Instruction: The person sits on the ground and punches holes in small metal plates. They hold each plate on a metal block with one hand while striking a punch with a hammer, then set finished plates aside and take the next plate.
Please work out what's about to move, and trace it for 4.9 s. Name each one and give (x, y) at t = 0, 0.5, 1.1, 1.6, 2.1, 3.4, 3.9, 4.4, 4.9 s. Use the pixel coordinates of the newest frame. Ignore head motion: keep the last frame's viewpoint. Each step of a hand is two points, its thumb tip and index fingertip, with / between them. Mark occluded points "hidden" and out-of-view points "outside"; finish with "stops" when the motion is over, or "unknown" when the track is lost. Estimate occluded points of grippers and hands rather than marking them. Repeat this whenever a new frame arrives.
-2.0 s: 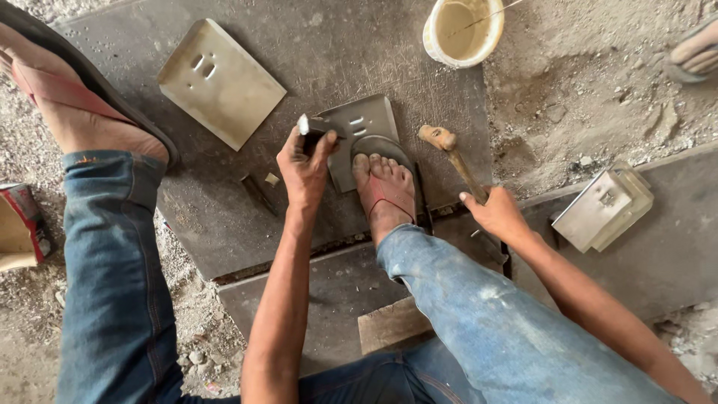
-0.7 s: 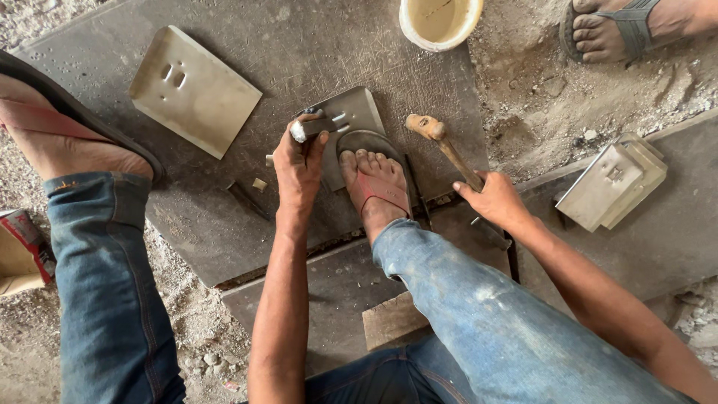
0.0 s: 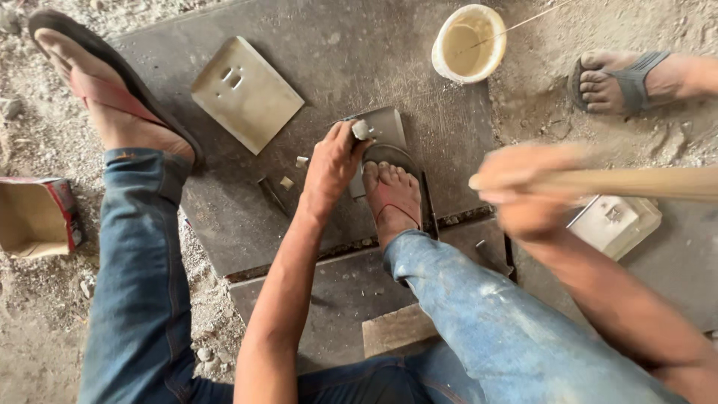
ball-peen hammer with wooden handle: (651, 183) (460, 169) (424, 165) (460, 153) (423, 175) (464, 170) (461, 174) (513, 138) (453, 168)
steel punch: (360, 132) (340, 133) (368, 143) (357, 139) (372, 141) (347, 132) (346, 132) (358, 128) (357, 127)
left hand: (367, 142)/(360, 122) (352, 141)/(346, 129) (364, 151)/(362, 127) (364, 146)/(357, 126) (363, 150)/(362, 125) (358, 137)/(351, 125) (356, 138)/(351, 126) (368, 135)/(361, 122) (370, 139)/(360, 120)
right hand: (504, 177)/(487, 176) (467, 197)/(486, 208) (437, 191)/(451, 196) (468, 189)/(481, 211) (440, 198)/(455, 188) (463, 192)/(480, 203) (462, 195)/(475, 206) (503, 180)/(501, 192) (458, 197)/(481, 206)

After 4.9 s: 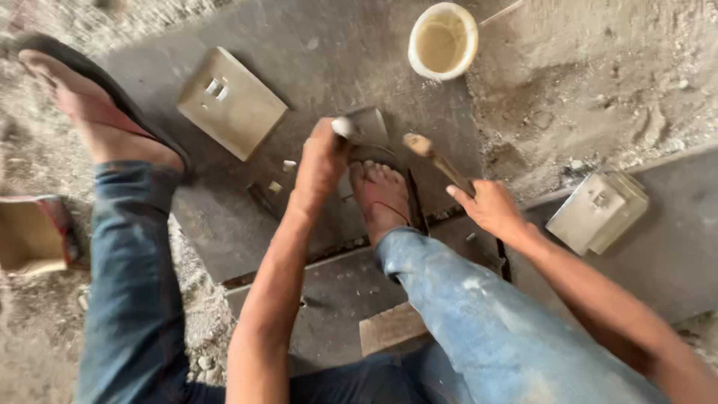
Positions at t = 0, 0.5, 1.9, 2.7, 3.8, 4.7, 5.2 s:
ball-peen hammer with wooden handle: (441, 164) (459, 140) (430, 151) (460, 173) (504, 88) (457, 158) (597, 98)
steel punch: (343, 129) (352, 135) (364, 138) (334, 138) (340, 140) (333, 132) (356, 138)
right hand: (448, 192)/(471, 200) (468, 174)/(470, 194) (432, 185)/(442, 190) (460, 198)/(475, 206) (477, 151)/(476, 166) (463, 182)/(483, 196) (537, 142)/(504, 179)

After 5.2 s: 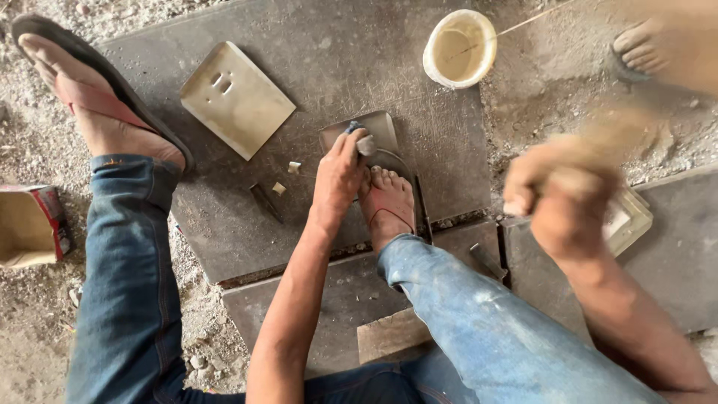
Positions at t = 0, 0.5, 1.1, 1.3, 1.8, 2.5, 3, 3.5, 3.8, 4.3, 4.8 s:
ball-peen hammer with wooden handle: (623, 129) (463, 166) (456, 167) (462, 142) (410, 177) (611, 190) (454, 174) (452, 176) (452, 152) (644, 206) (457, 170)
steel punch: (365, 146) (288, 153) (335, 144) (343, 151) (361, 146) (358, 148) (337, 136) (355, 129) (356, 127) (371, 138) (351, 130)
left hand: (365, 158)/(363, 133) (311, 158)/(297, 145) (346, 149)/(339, 132) (353, 153)/(347, 136) (358, 154)/(355, 131) (356, 157)/(353, 135) (346, 141)/(339, 125) (362, 140)/(353, 129) (361, 140)/(351, 132) (371, 148)/(366, 134) (360, 139)/(352, 129)
right hand: (558, 170)/(520, 202) (462, 193)/(486, 206) (460, 201)/(477, 218) (469, 188)/(472, 206) (433, 200)/(446, 196) (529, 218)/(501, 213) (460, 205)/(477, 214) (457, 210)/(478, 224) (461, 196)/(469, 216) (576, 234)/(536, 207) (465, 203)/(482, 218)

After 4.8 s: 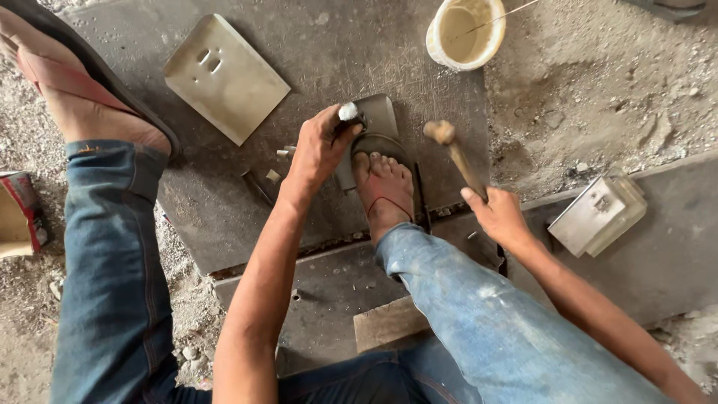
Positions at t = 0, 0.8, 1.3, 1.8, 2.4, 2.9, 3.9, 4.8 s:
ball-peen hammer with wooden handle: (458, 157) (450, 147) (452, 151) (668, 188) (477, 146) (501, 145) stops
steel punch: (349, 114) (346, 116) (347, 110) (348, 110) (284, 129) (320, 138) (162, 74) (305, 116)
slotted metal plate: (371, 125) (371, 125) (371, 125) (371, 125) (371, 125) (359, 131) (585, 219) (590, 221)
slotted metal plate: (227, 80) (227, 80) (227, 80) (227, 80) (227, 80) (227, 80) (239, 71) (357, 131)
left hand: (358, 125)/(350, 114) (353, 123)/(350, 107) (355, 120)/(349, 105) (355, 120)/(349, 106) (313, 126)/(304, 138) (334, 135)/(321, 142) (190, 68)/(180, 71) (318, 116)/(304, 117)
right hand: (462, 191)/(478, 206) (448, 179)/(467, 189) (455, 188)/(469, 203) (636, 213)/(563, 185) (468, 168)/(483, 149) (383, 101)/(384, 80) (617, 189)/(623, 182) (390, 112)/(394, 112)

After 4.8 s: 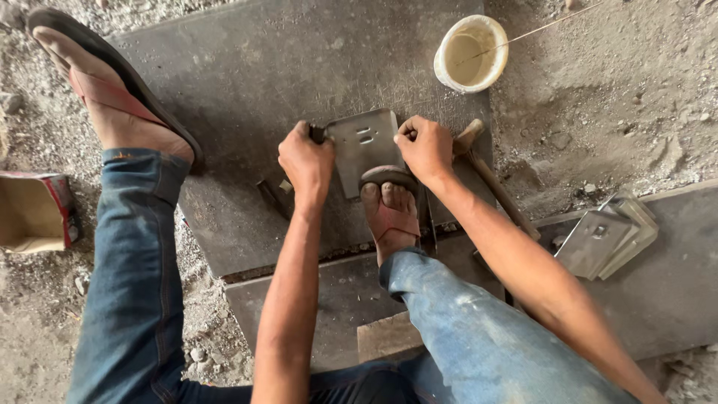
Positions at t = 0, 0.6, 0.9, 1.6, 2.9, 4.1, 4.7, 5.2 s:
ball-peen hammer with wooden handle: (489, 176) (489, 176) (489, 176) (474, 161) (461, 175) (440, 168) outside (451, 178)
steel punch: (315, 134) (313, 131) (302, 151) (329, 142) (335, 132) (333, 122) (355, 130) (335, 129)
left hand: (327, 134)/(314, 134) (327, 130)/(315, 132) (298, 149)/(295, 139) (324, 137)/(330, 136) (343, 137)/(337, 123) (345, 132)/(337, 121) (357, 141)/(351, 118) (346, 139)/(340, 125)
right hand: (395, 131)/(399, 131) (398, 130)/(402, 129) (395, 131)/(399, 128) (486, 202)/(504, 204) (454, 208)/(468, 220) (451, 188)/(471, 203) (582, 184)/(540, 184) (454, 202)/(474, 214)

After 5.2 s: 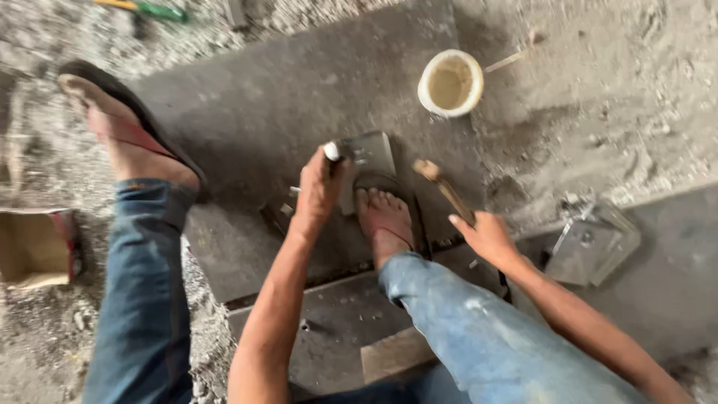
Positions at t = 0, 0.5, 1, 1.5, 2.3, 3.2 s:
ball-peen hammer with wooden handle: (445, 189) (647, 182) (450, 193) (635, 204) (615, 220) (451, 194)
steel punch: (335, 153) (360, 159) (333, 155) (361, 163) (358, 162) (343, 151)
left hand: (346, 161)/(339, 148) (359, 169)/(354, 148) (343, 160)/(336, 149) (359, 171)/(355, 150) (356, 169)/(353, 148) (352, 157)/(346, 146)
right hand: (450, 216)/(470, 226) (562, 215)/(547, 200) (448, 221)/(467, 232) (529, 232)/(507, 217) (501, 211)/(494, 214) (452, 224)/(474, 236)

